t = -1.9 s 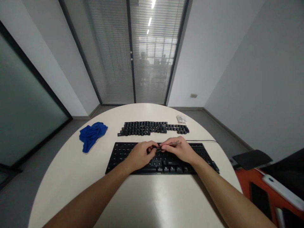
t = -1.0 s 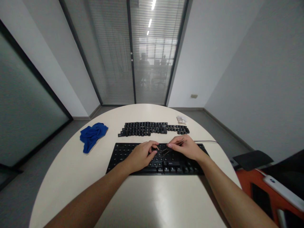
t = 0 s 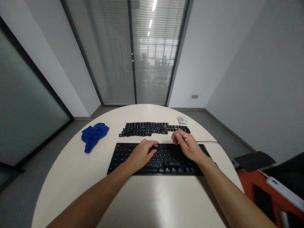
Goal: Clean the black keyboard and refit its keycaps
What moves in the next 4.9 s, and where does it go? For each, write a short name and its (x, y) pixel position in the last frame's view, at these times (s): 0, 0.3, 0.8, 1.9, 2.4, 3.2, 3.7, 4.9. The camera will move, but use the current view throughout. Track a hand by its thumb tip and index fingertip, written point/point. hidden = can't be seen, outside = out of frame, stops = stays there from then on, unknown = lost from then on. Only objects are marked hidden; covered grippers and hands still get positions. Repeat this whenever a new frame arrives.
black keyboard: (163, 160) (163, 160) (162, 160) (161, 159) (161, 160) (156, 160) stops
wire keycap puller: (181, 138) (174, 142) (165, 147) (158, 134) (159, 134) (167, 142) (166, 153) (166, 148)
small black keycap: (156, 147) (155, 146) (157, 147) (153, 135) stops
left hand: (155, 150)/(159, 144) (151, 148)/(157, 140) (151, 153)/(153, 152) (155, 160)/(154, 157) (155, 160)/(154, 156) (153, 162)/(149, 154) (154, 169)/(149, 154) (153, 169)/(149, 156)
right hand: (175, 133)/(171, 140) (160, 152)/(157, 148) (159, 149)/(158, 147) (155, 136)/(155, 134) (154, 135)/(154, 133) (166, 129)/(163, 141) (157, 148)/(161, 157) (159, 156)/(161, 160)

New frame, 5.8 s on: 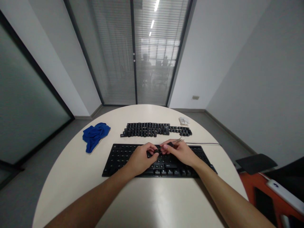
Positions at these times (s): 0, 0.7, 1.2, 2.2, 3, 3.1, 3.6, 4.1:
wire keycap puller: (171, 144) (172, 145) (171, 146) (170, 146) (170, 150) (170, 151) (166, 139) (163, 135)
small black keycap: (158, 151) (157, 150) (157, 150) (155, 147) (158, 149) (159, 148) (161, 138) (159, 135)
left hand: (157, 154)/(158, 151) (158, 153)/(161, 150) (156, 152)/(158, 150) (154, 148)/(155, 144) (158, 152)/(157, 143) (157, 151)/(157, 143) (157, 157)/(160, 154) (157, 157)/(159, 155)
right hand: (163, 146)/(160, 147) (163, 147)/(160, 147) (162, 150)/(160, 148) (166, 144)/(161, 148) (161, 153)/(156, 148) (161, 153)/(158, 149) (164, 139)/(164, 137) (162, 136)/(162, 134)

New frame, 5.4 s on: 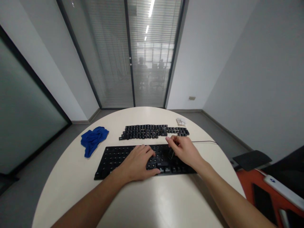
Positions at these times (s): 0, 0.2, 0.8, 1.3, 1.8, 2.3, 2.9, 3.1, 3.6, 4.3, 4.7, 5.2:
wire keycap puller: (172, 149) (173, 149) (176, 153) (177, 154) (177, 151) (178, 154) (179, 156) (179, 155) (174, 157) (171, 157) (169, 157) (168, 157)
right hand: (166, 138)/(171, 148) (163, 143)/(172, 152) (167, 151)/(172, 156) (171, 155)/(173, 154) (174, 147)/(173, 152) (177, 147)/(177, 155) (180, 154)/(175, 155) (180, 157)/(174, 156) (176, 159)/(171, 158) (167, 159)/(168, 161) (165, 159)/(167, 161) (163, 159)/(165, 160)

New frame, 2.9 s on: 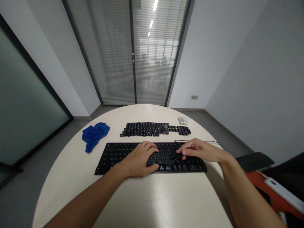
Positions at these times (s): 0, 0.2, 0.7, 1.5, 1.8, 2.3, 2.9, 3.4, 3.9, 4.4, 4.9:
wire keycap puller: (181, 155) (181, 154) (176, 155) (172, 156) (171, 156) (169, 155) (168, 154) (167, 155) (165, 154) (166, 152) (168, 151)
left hand: (157, 166)/(161, 153) (157, 166)/(161, 153) (157, 166)/(161, 154) (156, 167)/(161, 154) (156, 167)/(161, 154) (156, 168)/(161, 156) (156, 168)/(161, 155) (156, 168)/(161, 155) (156, 168)/(161, 155) (159, 165)/(161, 161) (161, 165)/(161, 161)
right hand: (182, 153)/(176, 154) (182, 156)/(175, 155) (177, 158)/(173, 157) (169, 158)/(170, 160) (166, 158)/(168, 159) (165, 157)/(167, 158) (164, 155)/(167, 158) (163, 157)/(166, 160) (160, 159)/(164, 160) (162, 153)/(167, 163) (164, 151)/(165, 159)

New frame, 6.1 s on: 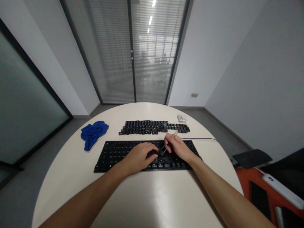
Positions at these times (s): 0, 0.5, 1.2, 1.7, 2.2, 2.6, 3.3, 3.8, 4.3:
wire keycap puller: (169, 142) (169, 142) (169, 143) (172, 137) (169, 142) (176, 140) (170, 143) stops
long black keycap: (161, 153) (161, 153) (161, 153) (156, 146) (156, 146) (155, 143) stops
left hand: (156, 156)/(159, 152) (157, 155)/(161, 154) (156, 152)/(159, 151) (154, 147)/(154, 144) (152, 146)/(151, 144) (154, 144)/(150, 143) (154, 145)/(151, 144) (155, 146)/(154, 146) (155, 146)/(157, 145)
right hand: (165, 134)/(166, 144) (163, 138)/(163, 146) (161, 138)/(163, 147) (168, 128)/(168, 140) (163, 135)/(163, 144) (171, 129)/(172, 142) (161, 145)/(160, 143) (162, 144)/(161, 145) (162, 142)/(162, 145)

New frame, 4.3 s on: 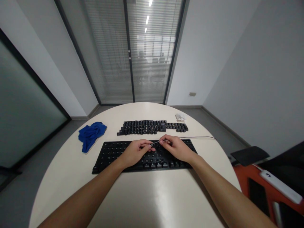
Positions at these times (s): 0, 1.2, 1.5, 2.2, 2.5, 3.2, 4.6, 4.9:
wire keycap puller: (167, 142) (167, 143) (167, 143) (165, 146) (163, 148) stops
right hand: (160, 142)/(160, 145) (159, 145)/(160, 146) (159, 147)/(163, 149) (158, 146)/(155, 144) (155, 149)/(153, 148) (156, 150)/(151, 148) (158, 153)/(156, 153) (158, 153)/(155, 152)

